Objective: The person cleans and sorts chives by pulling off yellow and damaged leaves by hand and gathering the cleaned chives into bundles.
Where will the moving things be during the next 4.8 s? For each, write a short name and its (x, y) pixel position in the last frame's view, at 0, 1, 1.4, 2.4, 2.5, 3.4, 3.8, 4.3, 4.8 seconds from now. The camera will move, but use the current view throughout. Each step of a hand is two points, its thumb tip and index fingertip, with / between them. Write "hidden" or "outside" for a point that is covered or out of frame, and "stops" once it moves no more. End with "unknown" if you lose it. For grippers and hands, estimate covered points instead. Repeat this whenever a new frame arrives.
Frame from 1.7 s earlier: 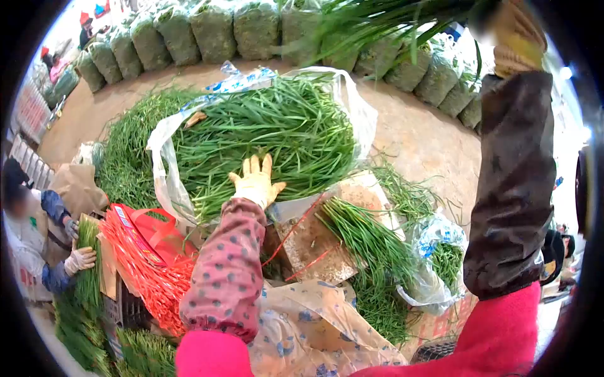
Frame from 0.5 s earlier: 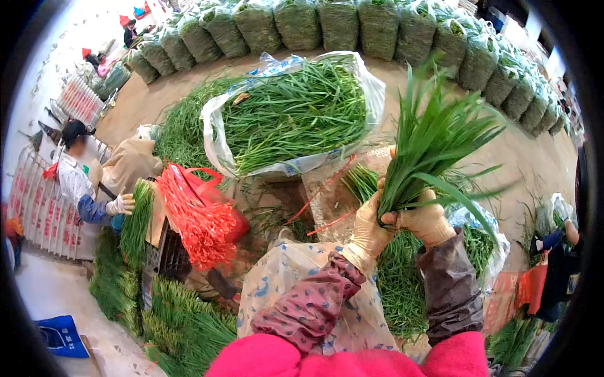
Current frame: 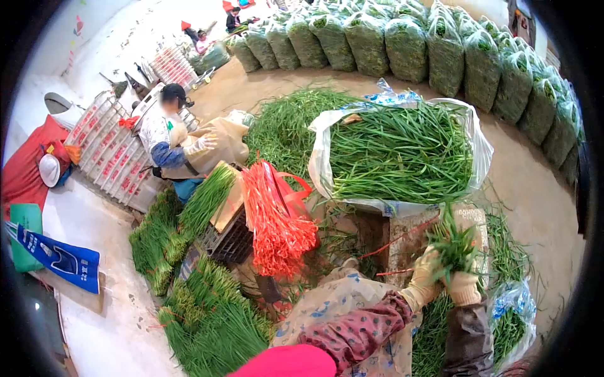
bunch of green chives: (453, 247) (433, 341) (436, 340) (436, 339) (430, 338) (403, 358) (408, 361) (407, 376) outside
left hand: (450, 271)/(442, 246) (447, 332)/(456, 337) (403, 372)/(409, 361) (383, 356)/(422, 340) (374, 349)/(417, 340) (361, 352)/(399, 353) (364, 358)/(402, 357) outside (367, 375)/outside
right hand: (442, 260)/(451, 243) outside/(412, 373) (450, 355)/(444, 326) (470, 344)/(472, 338) (474, 347)/(473, 344) (433, 356)/(435, 350) (426, 360)/(435, 345) (452, 349)/(442, 346) (446, 356)/(443, 353)

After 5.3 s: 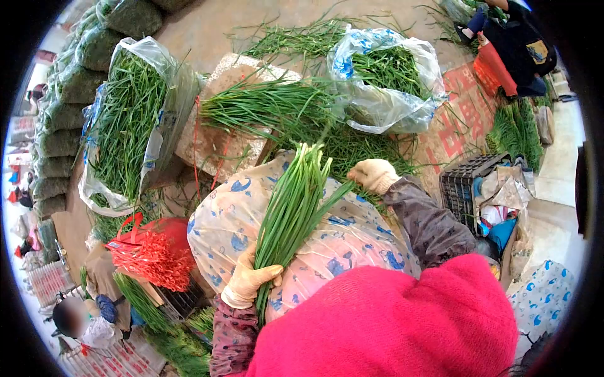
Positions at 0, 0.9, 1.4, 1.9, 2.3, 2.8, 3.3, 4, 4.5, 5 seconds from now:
bunch of green chives: (291, 209) (263, 238) (284, 234) (278, 234) (277, 232) (271, 231) (260, 231) stops
left hand: (282, 267)/(279, 242) (271, 293)/(240, 235) (271, 260)/(276, 242) (294, 272)/(284, 240) (274, 257)/(273, 238) (262, 258)/(261, 242) (252, 254)/(245, 240) (242, 256)/(243, 238) (240, 256)/(245, 241) (239, 256)/(250, 238)
right hand: (349, 176)/(354, 177) (278, 212)/(264, 185) (301, 194)/(288, 165) (274, 212)/(257, 190) (275, 189)/(277, 182) (407, 151)/(414, 146) (297, 274)/(295, 266) (349, 259)/(345, 259) (310, 203)/(308, 191) (317, 188)/(305, 176)

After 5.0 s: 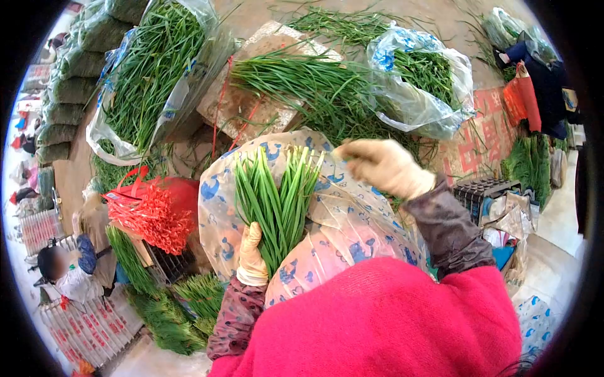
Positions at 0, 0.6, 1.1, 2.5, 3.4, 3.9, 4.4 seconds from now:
bunch of green chives: (277, 205) (282, 205) (291, 204) (286, 203) (297, 202) stops
left hand: (253, 224)/(266, 207) (256, 223)/(266, 205) (270, 228)/(275, 207) (268, 229)/(272, 211) (274, 227)/(277, 200) (278, 223)/(282, 200) (285, 226)/(277, 219)
right hand: (351, 166)/(341, 152) (390, 160)/(377, 150) (331, 185)/(304, 161) (300, 158)/(303, 152) (317, 104)/(313, 96) (297, 168)/(285, 161) (407, 108)/(409, 101)

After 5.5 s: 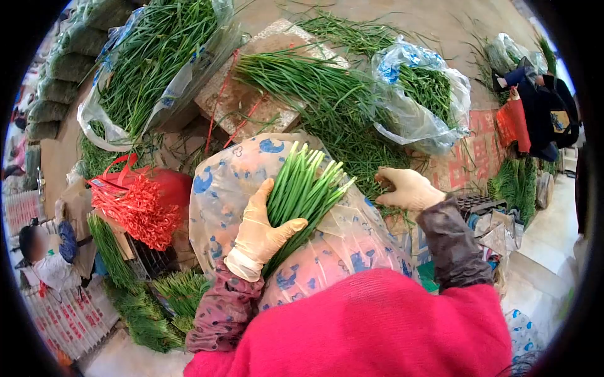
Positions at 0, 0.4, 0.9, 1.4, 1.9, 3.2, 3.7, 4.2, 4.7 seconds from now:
bunch of green chives: (300, 196) (303, 199) (296, 202) (292, 201) (280, 201) (308, 144) (282, 125) (322, 54) (307, 66)
left hand: (302, 221)/(270, 182) (280, 199)/(280, 187) (262, 198)/(272, 193) (257, 202)/(264, 194) (246, 208)/(254, 199) (323, 161)/(325, 105) (292, 126)/(279, 108) (281, 84)/(282, 91) (261, 60)/(263, 56)
right hand: (382, 198)/(379, 183) (338, 173)/(334, 163) (383, 147)/(379, 143) (339, 171)/(335, 152) (349, 157)/(314, 132) (285, 138)/(275, 114) (306, 164)/(307, 115) (311, 67)/(321, 50) (295, 72)/(313, 60)

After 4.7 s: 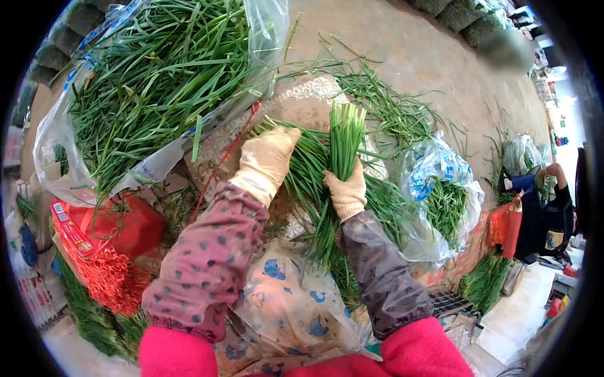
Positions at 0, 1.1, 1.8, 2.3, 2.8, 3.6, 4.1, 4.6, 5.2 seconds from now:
left hand: (290, 148)/(294, 141) (300, 153)/(302, 146) (313, 154)/(312, 143) (314, 146)/(316, 141) (314, 149)/(310, 144) (317, 181)/(318, 179) (243, 134)/(254, 127) (206, 137)/(216, 123) (123, 184)/(139, 186)

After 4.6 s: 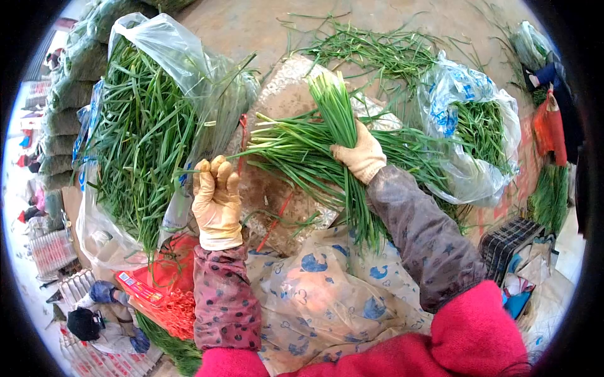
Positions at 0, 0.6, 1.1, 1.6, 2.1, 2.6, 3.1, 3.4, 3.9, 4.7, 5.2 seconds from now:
bunch of green chives: (345, 139) (342, 139) (340, 139) (341, 139) (343, 140) (342, 138) (345, 137) (344, 138) (360, 133) (322, 141) (318, 142)
left hand: (198, 177)/(198, 163) (140, 249)/(149, 247) (271, 193)/(268, 181) (293, 133)/(291, 141) (286, 154)/(291, 162) (231, 242)/(229, 238) (262, 158)/(271, 167) (232, 208)/(237, 210) (285, 217)/(289, 210) (252, 196)/(260, 202) (273, 185)/(282, 156)
right hand: (334, 148)/(348, 120) (334, 149)/(354, 122) (333, 150)/(354, 121) (332, 148)/(345, 122) (333, 148)/(345, 121) (332, 148)/(345, 123) (332, 148)/(346, 122) (333, 148)/(343, 122) (353, 151)/(358, 113) (305, 167)/(293, 118) (308, 158)/(295, 120)

